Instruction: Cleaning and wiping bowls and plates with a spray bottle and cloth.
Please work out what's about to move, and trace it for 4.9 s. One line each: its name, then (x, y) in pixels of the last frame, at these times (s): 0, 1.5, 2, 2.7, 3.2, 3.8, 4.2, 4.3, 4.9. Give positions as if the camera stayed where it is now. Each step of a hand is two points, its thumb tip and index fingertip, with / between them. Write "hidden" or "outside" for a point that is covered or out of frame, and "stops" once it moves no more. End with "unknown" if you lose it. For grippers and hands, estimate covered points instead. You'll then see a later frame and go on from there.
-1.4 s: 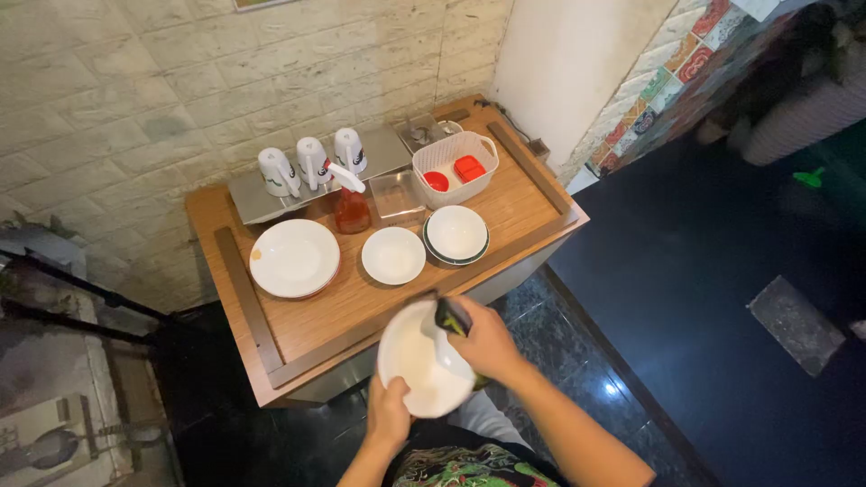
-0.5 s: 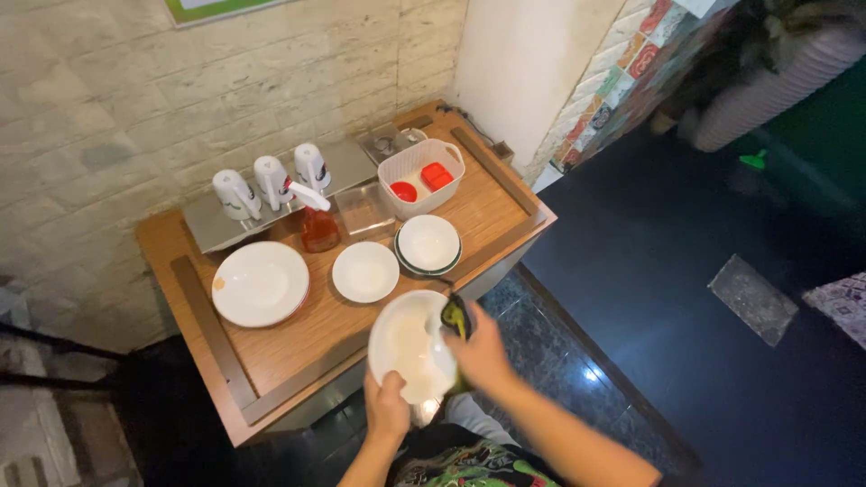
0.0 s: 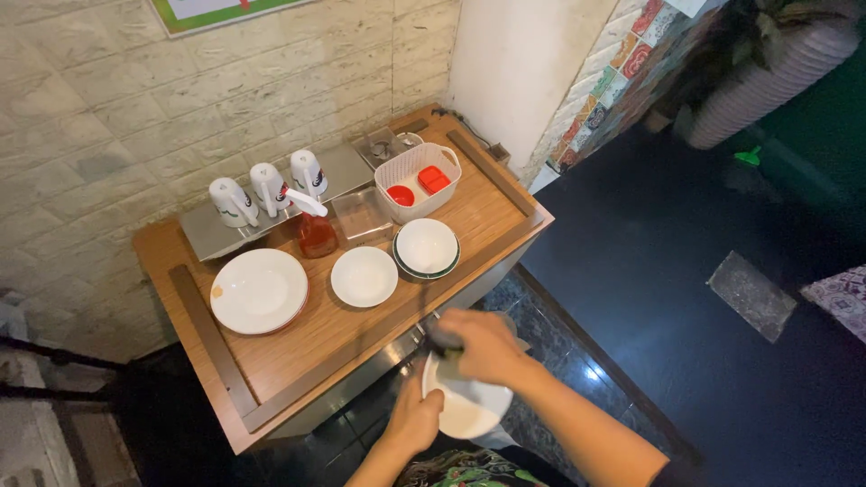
small white bowl: (467, 392) (437, 312) (436, 296) (430, 254) (425, 254) (425, 260) (434, 237) stops
black and yellow cloth: (448, 344) (466, 338) (473, 281) (462, 256) (456, 244) (462, 260) (474, 250) (487, 251) (447, 301)
left hand: (436, 393)/(437, 359) (423, 341)/(409, 303) (421, 318)/(424, 300) (406, 262)/(397, 254) (402, 270)/(390, 263) (399, 267)/(391, 258) (391, 262)/(382, 256) (368, 266)/(355, 256) (345, 308)/(339, 297)
right hand: (444, 365)/(438, 334) (451, 316)/(461, 299) (462, 279)/(463, 259) (458, 257)/(460, 243) (458, 245)/(454, 241) (460, 265)/(459, 259) (472, 250)/(468, 242) (478, 252)/(477, 244) (435, 302)/(443, 282)

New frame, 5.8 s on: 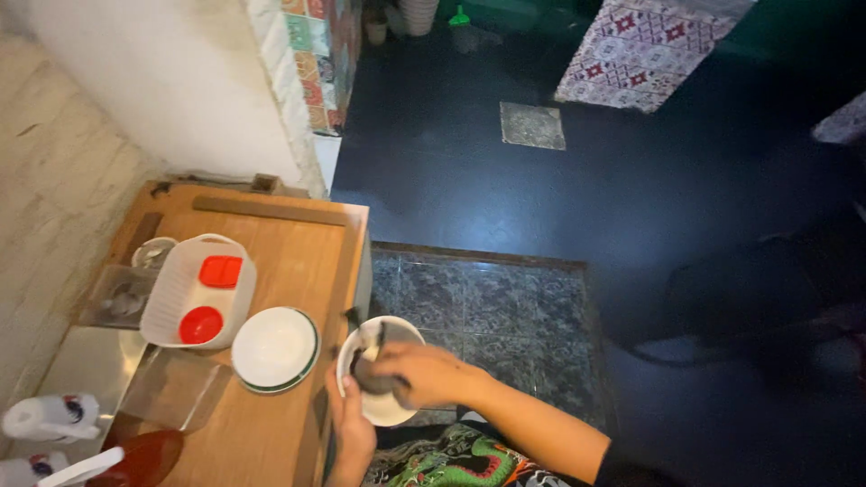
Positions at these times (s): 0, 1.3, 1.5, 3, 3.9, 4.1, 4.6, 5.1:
small white bowl: (383, 369) (481, 400) (476, 401) outside (182, 331) (227, 287) (256, 401) (301, 417)
black and yellow cloth: (372, 371) (442, 381) (436, 418) outside (273, 336) (279, 270) (263, 334) (314, 344)
left hand: (340, 378)/(343, 357) (428, 416)/(412, 394) (431, 426)/(407, 402) outside (231, 348)/(196, 337) (259, 331)/(227, 322) (329, 420)/(294, 430) (361, 381)/(333, 383)
right hand: (400, 390)/(368, 374) (467, 395)/(446, 380) (453, 440)/(440, 424) outside (253, 302)/(222, 306) (276, 267)/(258, 254) (301, 353)/(256, 357) (354, 364)/(328, 380)

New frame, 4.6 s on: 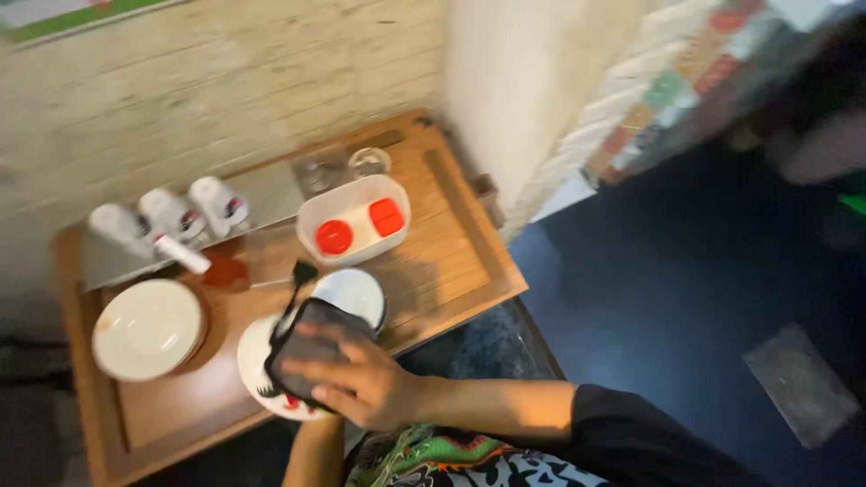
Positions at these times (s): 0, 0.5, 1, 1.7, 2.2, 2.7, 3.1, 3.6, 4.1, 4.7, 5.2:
small white bowl: (281, 368) (293, 409) (342, 398) (336, 385) (324, 359) (295, 340) (376, 345) (402, 350) (359, 404) (269, 403) (311, 378)
black and yellow cloth: (317, 352) (340, 391) (368, 358) (352, 342) (392, 297) (302, 332) (368, 337) (414, 366) (375, 408) (363, 405) (364, 432)
left hand: (309, 426)/(290, 399) (361, 420)/(349, 392) (369, 411)/(357, 388) (346, 399)/(337, 380) (289, 343)/(311, 322) (275, 344)/(282, 312) (340, 353)/(346, 317) (369, 355)/(369, 329) (304, 418)/(316, 382) (225, 421)/(253, 392) (294, 364)/(306, 357)
right hand: (320, 395)/(293, 366) (344, 442)/(314, 436) (379, 380)/(360, 360) (353, 338)/(343, 322) (376, 316)/(399, 285) (318, 372)/(300, 335) (357, 369)/(357, 337) (402, 392)/(390, 360) (393, 435)/(368, 421) (355, 372)/(359, 387) (356, 396)/(364, 389)

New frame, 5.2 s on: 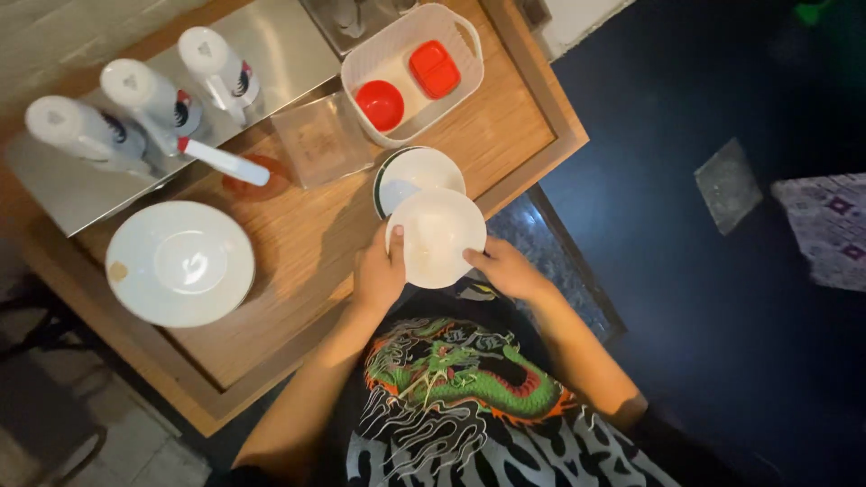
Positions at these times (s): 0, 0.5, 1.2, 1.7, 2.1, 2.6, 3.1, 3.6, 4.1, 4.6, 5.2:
small white bowl: (436, 238) (436, 195) (421, 190) (407, 189) stops
black and yellow cloth: (476, 287) (474, 241) (474, 216) (474, 185) (478, 148) (480, 152) (520, 149) (308, 266) (302, 256) stops
white plate with orange emblem: (180, 264) (180, 264) (180, 264) (180, 264) (180, 264) (180, 264) (180, 264) (157, 275) (165, 274) (187, 258) (210, 294)
left hand: (394, 226)/(393, 217) (400, 203)/(389, 187) (385, 214)/(364, 203) (354, 262)/(350, 269) (351, 258)/(343, 263) (358, 258)/(344, 262) (360, 282)/(351, 281) (147, 310)/(142, 320) (160, 303)/(146, 319) (166, 299)/(157, 310) (195, 341)/(209, 305)
right hand: (465, 253)/(460, 246) (465, 212)/(481, 207) (444, 205)/(452, 203) (461, 146)/(470, 159) (466, 158)/(474, 135) (469, 170)/(464, 140) (509, 143)/(510, 121) (308, 262)/(301, 239) (270, 234)/(277, 223) (240, 228)/(257, 210) (256, 239)/(275, 239)

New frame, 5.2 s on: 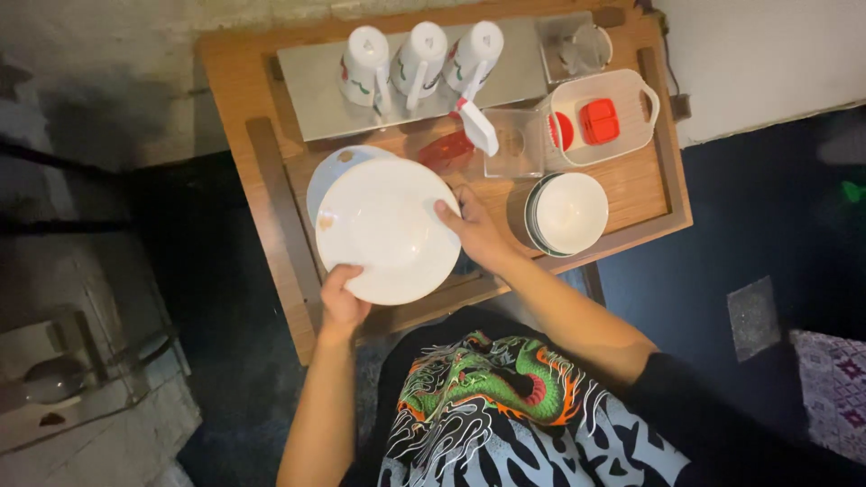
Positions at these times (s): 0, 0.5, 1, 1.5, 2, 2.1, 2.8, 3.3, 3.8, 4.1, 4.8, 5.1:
black and yellow cloth: (466, 231) (466, 231) (466, 231) (466, 231) (466, 231) (466, 231) (466, 231) (466, 231) (466, 231) (453, 230) (615, 247) (562, 321)
white plate with orange emblem: (388, 230) (338, 234) (413, 222) (506, 235) (494, 284) (493, 292) (431, 266) (357, 261) (375, 251) (402, 258) (516, 309) (533, 330)
red spray bottle with white trigger: (457, 141) (455, 140) (543, 272) (597, 265) (590, 280) (576, 277) (539, 153) (447, 114) (437, 115) stops
left hand: (350, 265)/(365, 240) (308, 274)/(309, 235) (362, 256)/(365, 224) (444, 282)/(439, 239) (448, 344)/(429, 296) (447, 352)/(425, 303) (384, 330)/(367, 280) (306, 322)/(300, 273) (322, 305)/(320, 259) (344, 310)/(344, 264) (463, 361)/(448, 305) (486, 369)/(472, 320)
right hand: (442, 202)/(448, 209) (456, 137)/(473, 115) (518, 267)/(498, 222) (576, 278)/(557, 250) (579, 300)/(561, 283) (568, 297)/(555, 283) (532, 136)/(534, 114) (437, 103)/(450, 74) (481, 156)/(494, 138) (448, 253)/(437, 194) (563, 250)/(571, 228) (539, 318)/(513, 314)

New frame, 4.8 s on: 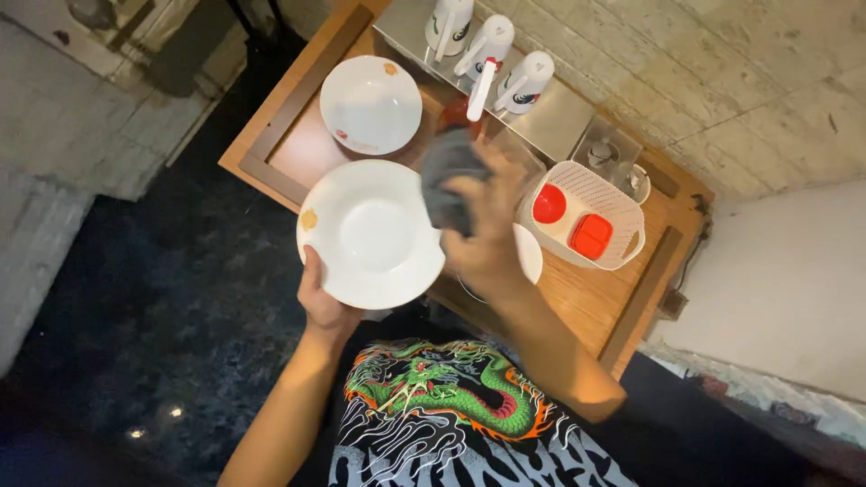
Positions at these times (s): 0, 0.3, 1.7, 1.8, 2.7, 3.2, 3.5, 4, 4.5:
black and yellow cloth: (452, 180) (385, 245) (215, 338) (225, 330) (219, 338) (306, 346) (394, 256) (496, 312) (531, 255)
white plate with orange emblem: (374, 234) (380, 272) (275, 293) (286, 301) (263, 300) (355, 321) (355, 278) (423, 229) (461, 283)
left hand: (305, 245)/(339, 213) (319, 280)/(349, 248) (199, 314)/(245, 283) (207, 317)/(253, 284) (178, 317)/(236, 289) (277, 317)/(322, 294) (288, 287)/(327, 269) (352, 230)/(368, 211) (454, 220)/(456, 223)
right hand: (446, 220)/(453, 183) (393, 277)/(369, 236) (269, 367)/(234, 331) (270, 360)/(245, 325) (283, 361)/(232, 338) (323, 374)/(289, 338) (408, 292)/(387, 240) (484, 264)/(498, 232) (502, 260)/(493, 233)

